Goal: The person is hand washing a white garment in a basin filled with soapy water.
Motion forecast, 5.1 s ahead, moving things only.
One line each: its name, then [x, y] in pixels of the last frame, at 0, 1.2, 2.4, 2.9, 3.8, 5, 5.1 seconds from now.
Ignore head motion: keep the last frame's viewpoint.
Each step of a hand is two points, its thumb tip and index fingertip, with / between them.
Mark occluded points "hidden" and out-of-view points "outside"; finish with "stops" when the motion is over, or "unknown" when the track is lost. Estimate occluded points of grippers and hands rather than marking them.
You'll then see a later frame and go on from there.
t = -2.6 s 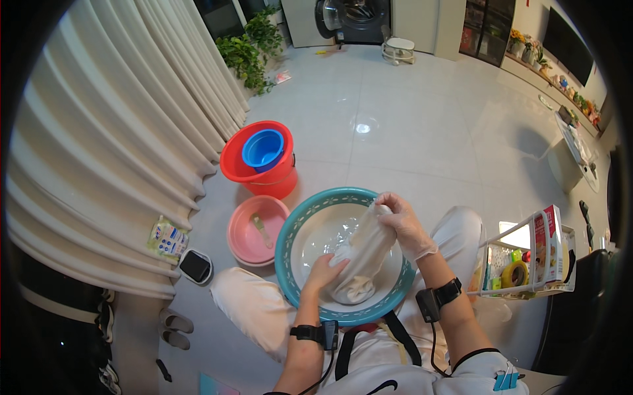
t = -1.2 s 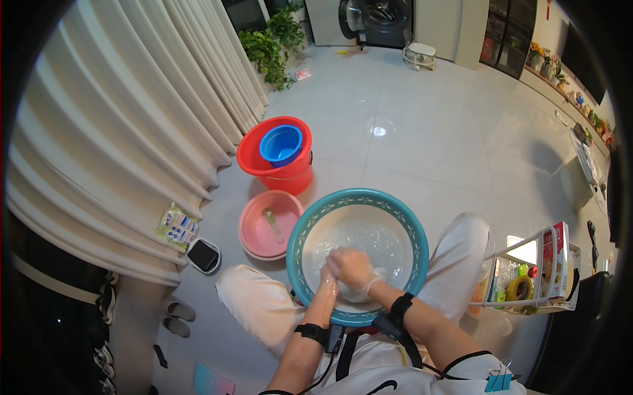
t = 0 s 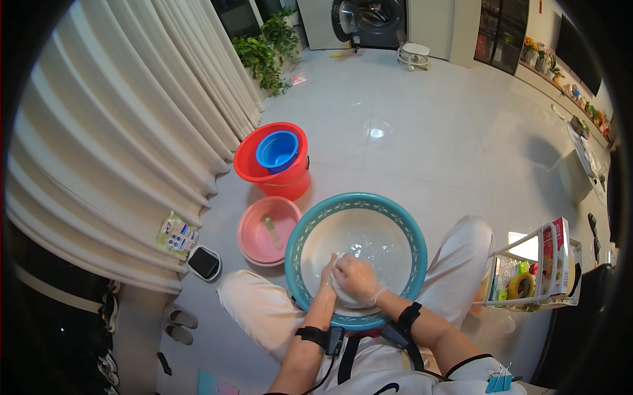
white garment: [350, 292] [364, 278] [358, 239] [357, 241] [353, 263] [360, 276] [355, 281]
left hand: [330, 254]/[344, 257] [334, 255]/[347, 255] [338, 246]/[345, 236] [325, 249]/[323, 246] [333, 243]/[327, 241] [340, 247]/[340, 247] [337, 248]/[347, 250]
right hand: [334, 271]/[337, 270] [329, 272]/[335, 270] [353, 182]/[347, 201] [384, 183]/[384, 199] [360, 251]/[363, 242] [360, 257]/[365, 245] [346, 270]/[348, 260]

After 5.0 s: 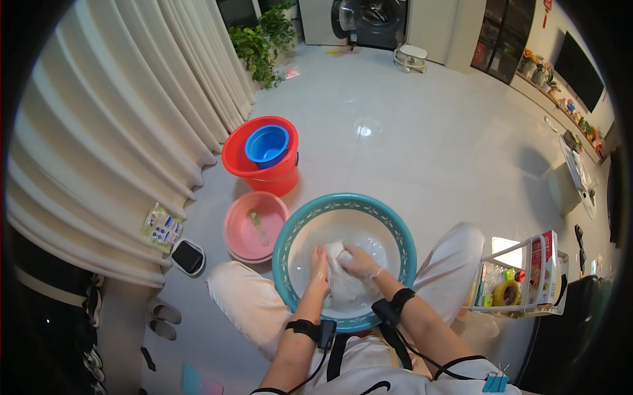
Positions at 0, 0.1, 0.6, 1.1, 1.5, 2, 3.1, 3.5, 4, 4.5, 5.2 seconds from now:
white garment: [342, 276] [338, 282] [338, 281] [340, 275] [342, 289] [342, 269] [343, 284] [343, 265] [338, 273] [343, 276] [331, 265]
left hand: [322, 247]/[321, 247] [319, 247]/[328, 250] [324, 253]/[331, 256] [328, 247]/[323, 248] [328, 251]/[339, 256] [316, 256]/[306, 245] [317, 253]/[330, 255] [311, 254]/[301, 244] [311, 256]/[307, 255] [315, 257]/[329, 256] [319, 259]/[302, 252]
right hand: [342, 258]/[348, 245] [328, 272]/[331, 261] [328, 251]/[334, 252] [341, 261]/[344, 252] [322, 275]/[325, 272] [364, 240]/[365, 236] [328, 267]/[333, 266] [355, 235]/[357, 234] [330, 271]/[328, 250] [319, 291]/[323, 287] [345, 254]/[337, 235]

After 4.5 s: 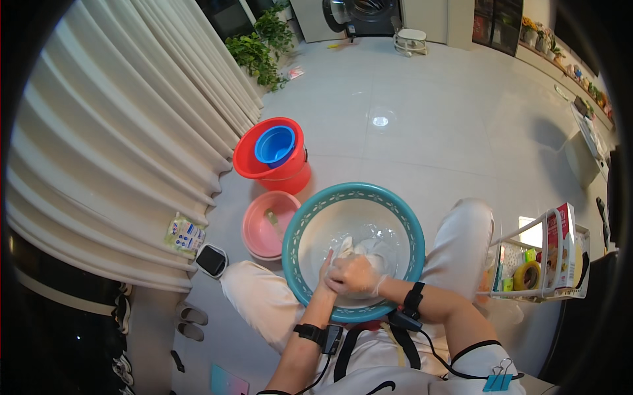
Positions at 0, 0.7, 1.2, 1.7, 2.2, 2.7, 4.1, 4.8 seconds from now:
white garment: [358, 266] [349, 256] [351, 262] [353, 259] [349, 268] [356, 263] [350, 258] [362, 262]
left hand: [331, 249]/[346, 247] [337, 250]/[321, 245] [330, 245]/[346, 248] [334, 247]/[327, 243] [325, 245]/[343, 249] [333, 245]/[339, 251] [329, 242]/[327, 241] [347, 243]/[344, 242]
right hand: [331, 281]/[336, 277] [361, 244]/[352, 226] [333, 275]/[333, 268] [361, 230]/[364, 228] [335, 271]/[335, 262] [354, 235]/[357, 235] [356, 246]/[358, 231] [363, 235]/[355, 221]

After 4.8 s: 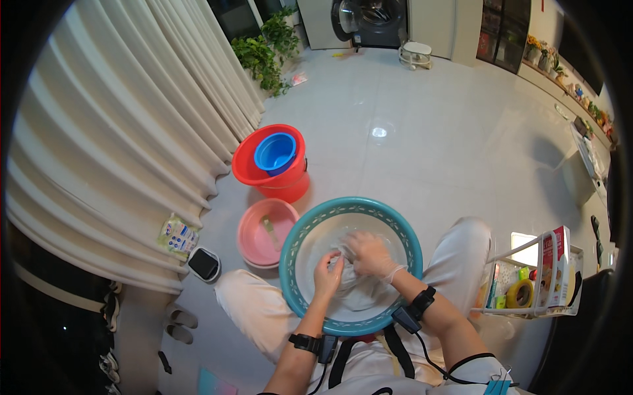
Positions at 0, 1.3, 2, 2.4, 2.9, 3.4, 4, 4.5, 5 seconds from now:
white garment: [355, 276] [347, 269] [347, 271] [344, 280] [344, 283] [351, 272] [346, 270] [351, 278] [353, 283]
left hand: [340, 257]/[337, 256] [313, 255]/[322, 259] [332, 260]/[307, 250] [323, 255]/[315, 256] [318, 256]/[338, 258] [337, 258]/[326, 254] [325, 257]/[312, 258] [325, 260]/[332, 260] [334, 261]/[345, 261]
right hand: [357, 250]/[350, 235] [365, 260]/[358, 246] [341, 259]/[341, 235] [332, 277]/[331, 254] [326, 288]/[327, 280] [357, 242]/[359, 240] [347, 266]/[343, 242] [327, 292]/[325, 279] [337, 259]/[343, 260]

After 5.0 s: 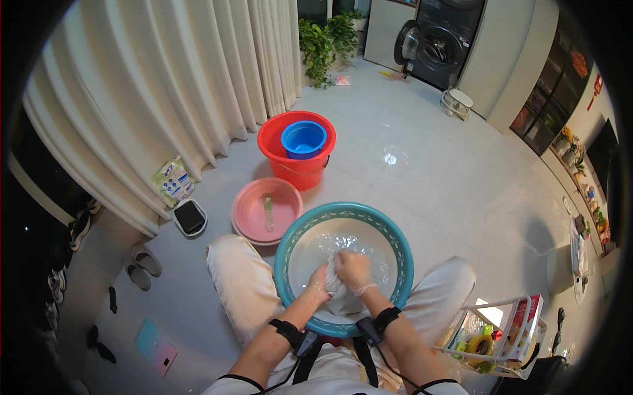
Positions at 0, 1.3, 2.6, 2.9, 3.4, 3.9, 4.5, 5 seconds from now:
white garment: [339, 285] [343, 277] [337, 279] [345, 279] [345, 276] [347, 278] [337, 272] [341, 288]
left hand: [328, 259]/[337, 263] [325, 259]/[336, 264] [317, 252]/[318, 255] [327, 258]/[339, 265] [327, 252]/[318, 243] [336, 260]/[326, 260] [323, 258]/[308, 255] [321, 250]/[324, 254]
right hand: [335, 257]/[339, 261] [314, 285]/[317, 282] [320, 284]/[315, 272] [316, 286]/[317, 282] [361, 250]/[366, 247] [352, 253]/[355, 239] [343, 265]/[343, 247] [320, 270]/[323, 261]

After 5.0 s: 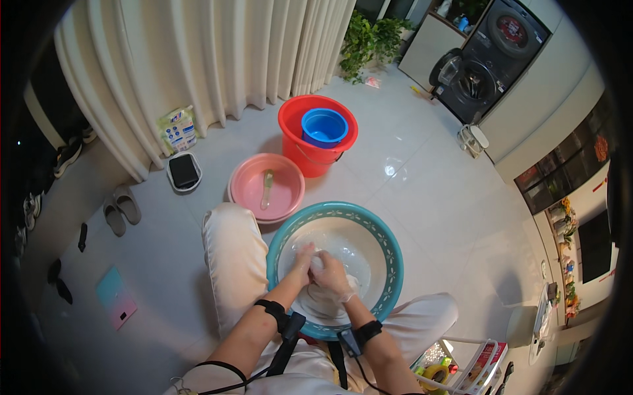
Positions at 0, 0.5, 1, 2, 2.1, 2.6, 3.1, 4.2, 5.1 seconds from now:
white garment: [324, 286] [327, 288] [328, 271] [329, 277] [332, 276] [323, 274] [326, 279] [322, 275] [323, 269]
left hand: [313, 244]/[313, 247] [315, 247]/[326, 255] [314, 248]/[304, 235] [325, 244]/[330, 252] [323, 242]/[323, 249] [316, 256]/[300, 243] [311, 264]/[298, 244] [302, 264]/[302, 240] [302, 254]/[289, 237]
right hand: [310, 264]/[314, 256] [308, 263]/[314, 266] [343, 251]/[350, 238] [339, 250]/[340, 257] [347, 249]/[347, 253] [343, 270]/[354, 252] [351, 281]/[359, 265] [349, 277]/[347, 267] [320, 279]/[321, 261]

